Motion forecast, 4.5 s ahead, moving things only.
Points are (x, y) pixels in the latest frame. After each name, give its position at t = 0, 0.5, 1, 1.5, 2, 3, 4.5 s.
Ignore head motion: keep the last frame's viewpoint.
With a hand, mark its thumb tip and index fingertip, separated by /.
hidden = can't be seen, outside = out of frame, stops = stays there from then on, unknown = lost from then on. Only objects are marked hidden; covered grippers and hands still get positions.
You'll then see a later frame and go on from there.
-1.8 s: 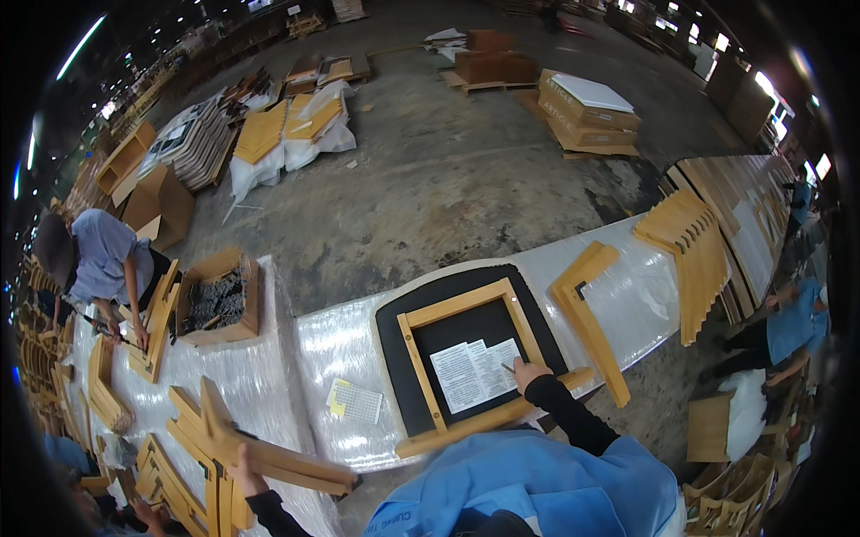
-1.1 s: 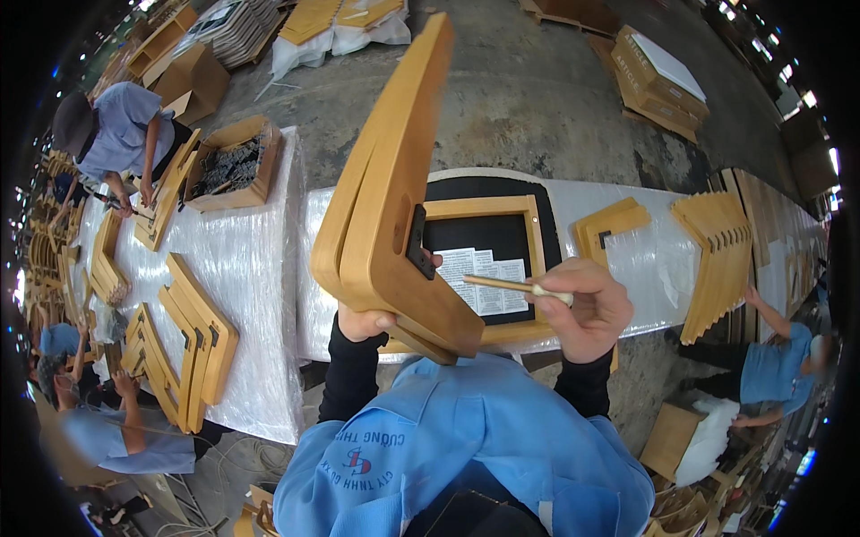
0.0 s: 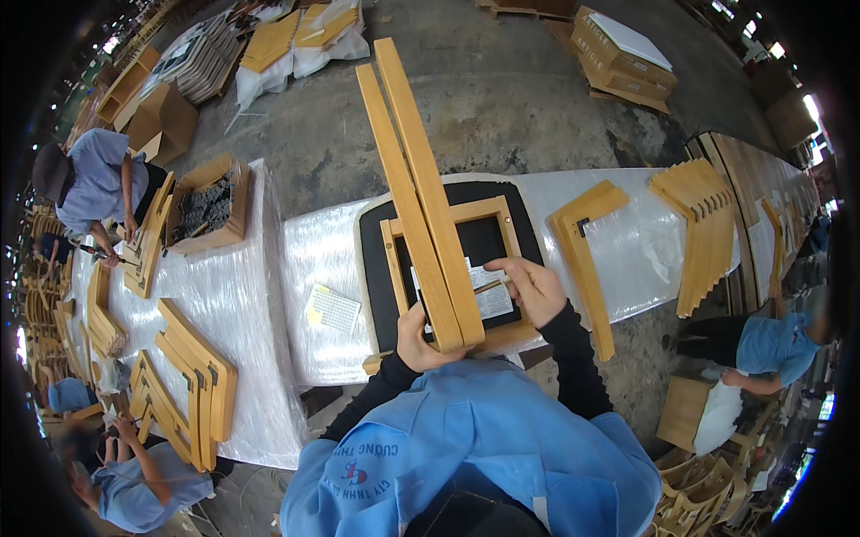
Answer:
L-shaped wooden chair leg: (433, 201) (421, 221) (412, 229) (411, 230) (404, 238) (376, 278) (322, 270)
L-shaped wooden chair leg: (407, 212) (396, 229) (391, 238) (390, 240) (385, 245) (353, 300) (307, 299)
thin tool with a white handle: (490, 285) (487, 305) (482, 311) (487, 307) (474, 298) hidden (447, 256)
left hand: (471, 344)/(456, 302) (456, 360)/(446, 317) (459, 364)/(446, 321) (458, 360)/(444, 321) (461, 361)/(445, 322) (319, 324)/(339, 237) (297, 305)/(269, 277)
right hand: (508, 263)/(496, 268) (516, 283)/(502, 305) (504, 294)/(502, 313) (510, 306)/(499, 289) (499, 287)/(495, 276) (472, 271)/(459, 264) (444, 258)/(454, 257)

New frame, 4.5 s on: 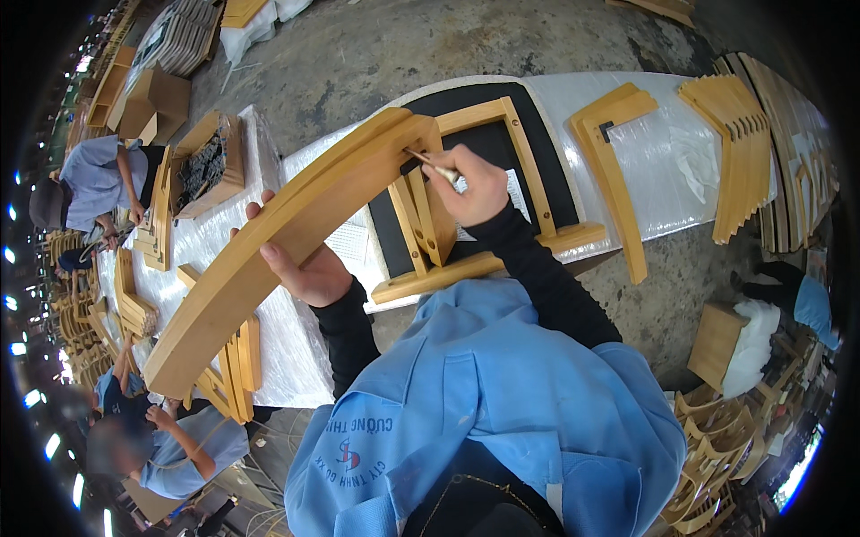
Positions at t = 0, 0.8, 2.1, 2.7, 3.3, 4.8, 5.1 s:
L-shaped wooden chair leg: (285, 204) (286, 210) (283, 212) (284, 209) (289, 207) (300, 204) (302, 200)
L-shaped wooden chair leg: (296, 235) (298, 237) (299, 235) (300, 230) (304, 231) (312, 230) (314, 227)
thin tool with a white handle: (433, 165) (441, 151) (434, 151) (438, 154) (439, 159) (464, 178) (469, 170)
left hand: (259, 247)/(233, 224) (272, 246)/(236, 227) (271, 246)/(238, 224) (272, 243)/(237, 222) (270, 250)/(250, 222) (274, 253)/(259, 214) (284, 242)/(263, 204)
right hand: (430, 168)/(441, 165) (455, 161)/(456, 150) (452, 159)/(467, 156) (461, 160)/(470, 170) (455, 162)/(473, 185) (488, 194)/(473, 180) (480, 189)/(483, 173)

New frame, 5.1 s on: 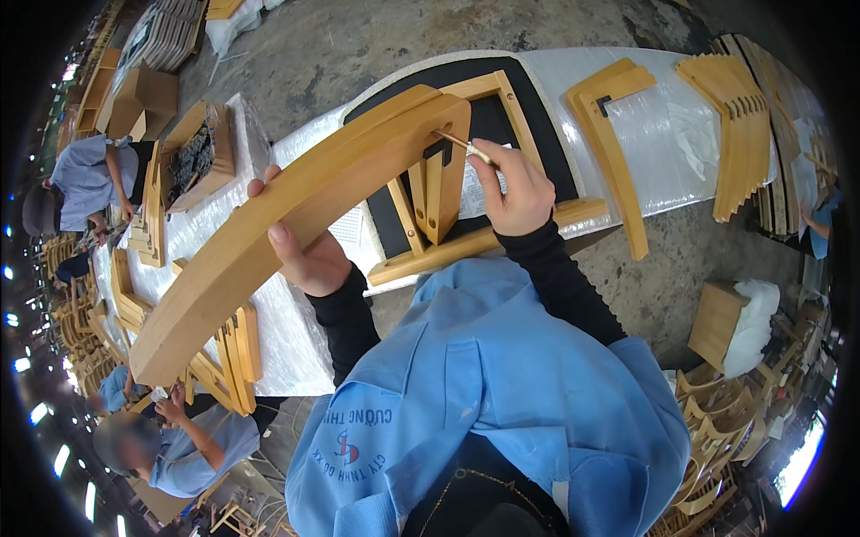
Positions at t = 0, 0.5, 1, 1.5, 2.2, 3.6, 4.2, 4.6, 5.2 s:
L-shaped wooden chair leg: (289, 181) (294, 177) (277, 174) (235, 173) (250, 141) (303, 301) (312, 326) (329, 338) (336, 333)
L-shaped wooden chair leg: (302, 209) (296, 209) (284, 210) (357, 114) (709, 157) (666, 217) (673, 236) (674, 241) (681, 235)
thin tool with a white handle: (464, 145) (477, 142) (521, 144) (518, 142) stops
left hand: (272, 226)/(248, 189) (289, 211)/(267, 170) (309, 205)/(268, 157) (228, 192)/(241, 140) (253, 205)/(300, 82) (396, 279)/(377, 266) (356, 273)/(333, 271) (380, 279)/(353, 266) (392, 281)/(360, 263)
right hand: (476, 163)/(478, 146) (493, 158)/(496, 152) (521, 136)/(532, 113) (477, 180)/(498, 127) (639, 116)/(673, 131) (599, 184)/(609, 168) (597, 210)/(607, 188) stops

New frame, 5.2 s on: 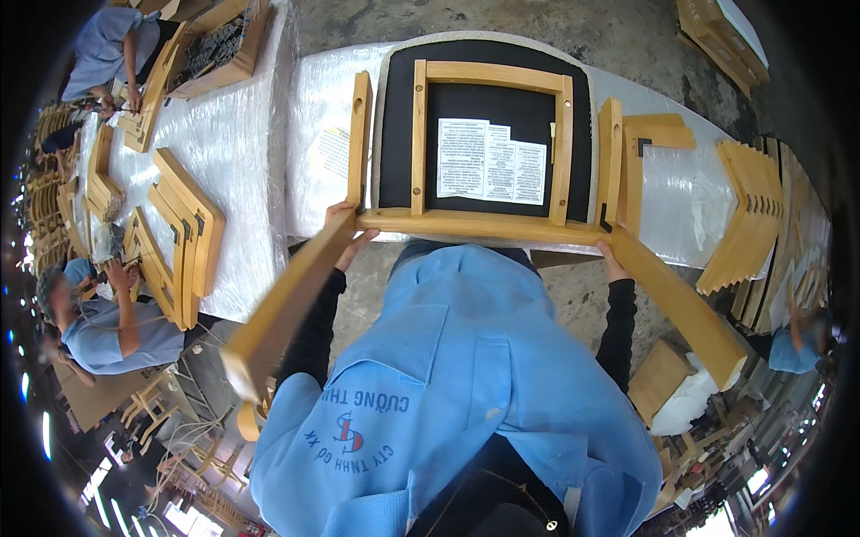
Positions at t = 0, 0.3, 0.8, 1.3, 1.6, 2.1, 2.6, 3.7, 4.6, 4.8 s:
L-shaped wooden chair leg: (306, 271) (306, 278) (308, 281) (304, 274) (305, 271) (206, 247) (330, 83) (400, 157) (439, 165) (447, 163)
L-shaped wooden chair leg: (669, 293) (661, 291) (651, 279) (658, 279) (669, 284) (806, 265) outside (367, 91) (389, 110) (408, 109)
number sticker sheet with a small yellow corner: (332, 152) (332, 152) (332, 152) (332, 152) (332, 152) (332, 152) (332, 152) (332, 152) (344, 168) (344, 166)
left hand: (380, 235)/(353, 206) (381, 236)/(355, 207) (384, 237)/(354, 201) (367, 220)/(341, 206) (346, 210)/(337, 215) (208, 227)/(195, 240) (374, 109)/(367, 82) (422, 164)/(428, 157) (339, 163)/(320, 192) (351, 165)/(322, 187)
right hand: (598, 243)/(616, 225) (598, 245)/(619, 224) (599, 247)/(620, 224) (611, 242)/(625, 235) (623, 224)/(622, 242) (753, 250)/(773, 273) (467, 92)/(460, 51) (602, 132)/(604, 125) (603, 147)/(602, 151) (606, 162)/(603, 160)

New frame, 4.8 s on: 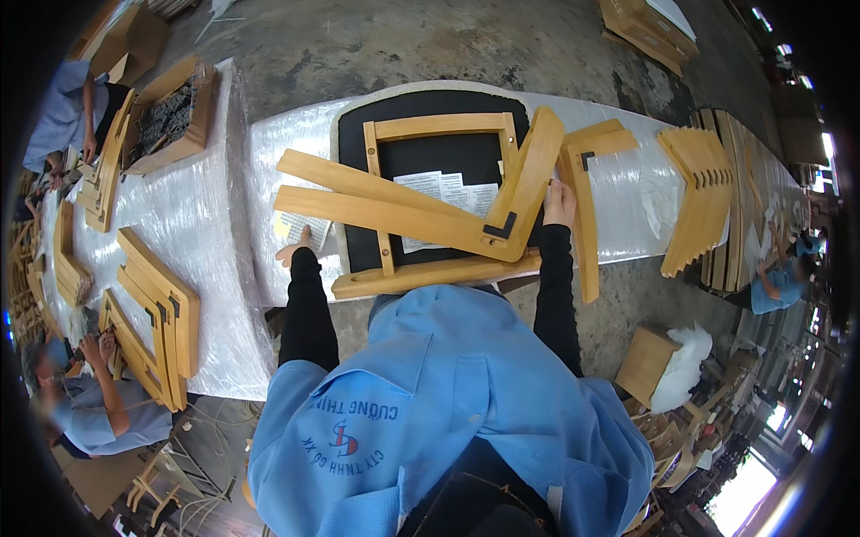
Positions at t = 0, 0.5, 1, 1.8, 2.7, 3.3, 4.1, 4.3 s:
L-shaped wooden chair leg: (410, 222) (324, 207) stops
L-shaped wooden chair leg: (374, 187) (331, 177) stops
number sticker sheet with a small yellow corner: (304, 231) (258, 266) (428, 252) (302, 225) (399, 250) (368, 228) hidden hidden
number sticker sheet with a large yellow area: hidden (305, 232) (305, 232) (291, 218) (421, 196) (423, 226) (425, 239) (425, 235)
left hand: (310, 229)/(285, 254) (262, 265)/(258, 265) (426, 248)/(425, 235) (311, 227)/(301, 234) (382, 246)/(381, 229) (410, 249)/(405, 229) (409, 259)/(379, 195) (419, 254)/(382, 192)
right hand: (554, 183)/(550, 182) (555, 188)/(560, 183) (446, 235)/(456, 211) (448, 230)/(456, 205) (433, 225)/(430, 199) (438, 217)/(462, 186) (440, 247)/(440, 241) (438, 253)/(441, 246)

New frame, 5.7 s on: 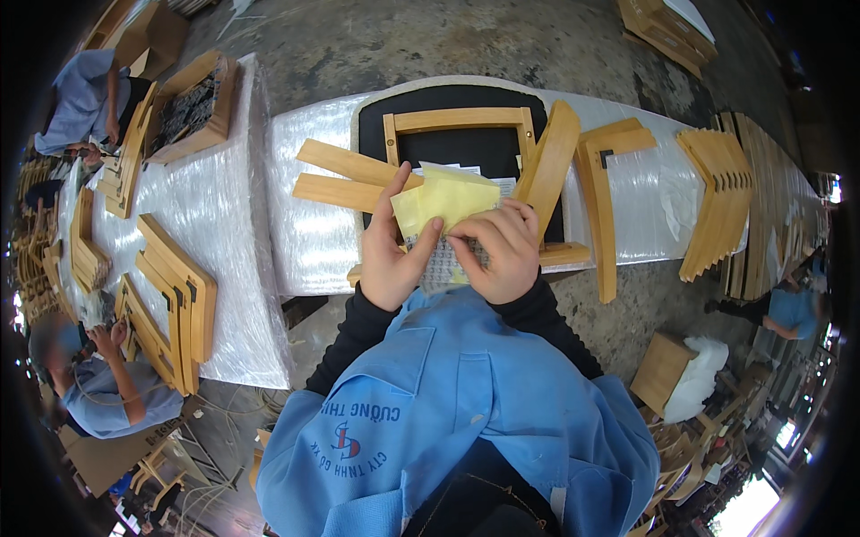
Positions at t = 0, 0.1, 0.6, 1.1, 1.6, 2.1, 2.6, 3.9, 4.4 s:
L-shaped wooden chair leg: (343, 193) (343, 193) (343, 193) (343, 193) (489, 226) (486, 64) (536, 142) (523, 135) (523, 135)
L-shaped wooden chair leg: (349, 164) (349, 164) (349, 164) (349, 164) (418, 185) (452, 28) (586, 115) (552, 138) (552, 138)
number sticker sheet with a small yellow corner: (406, 209) (405, 207) (405, 211) (405, 215) (404, 219) (283, 227) (358, 187) (453, 203) (449, 208)
number sticker sheet with a large yellow area: (450, 222) (449, 232) (436, 225) (440, 217) (356, 186) (234, 234) (301, 178) (406, 197) hidden
left hand: (439, 223)/(409, 169) (436, 220)/(407, 169) (426, 219)/(401, 173) (430, 210)/(411, 169) (329, 191)/(296, 170) (221, 253)/(202, 250) (277, 192)/(252, 188) (420, 210)/(421, 190) (444, 221)/(437, 213)
right hand: (459, 236)/(463, 232) (478, 221)/(482, 216) (574, 110)/(576, 109) (566, 112)/(569, 112) (439, 219)/(446, 187) (482, 154)/(510, 101) (533, 174)/(512, 147) (472, 216)/(479, 200) (455, 206)/(456, 198)

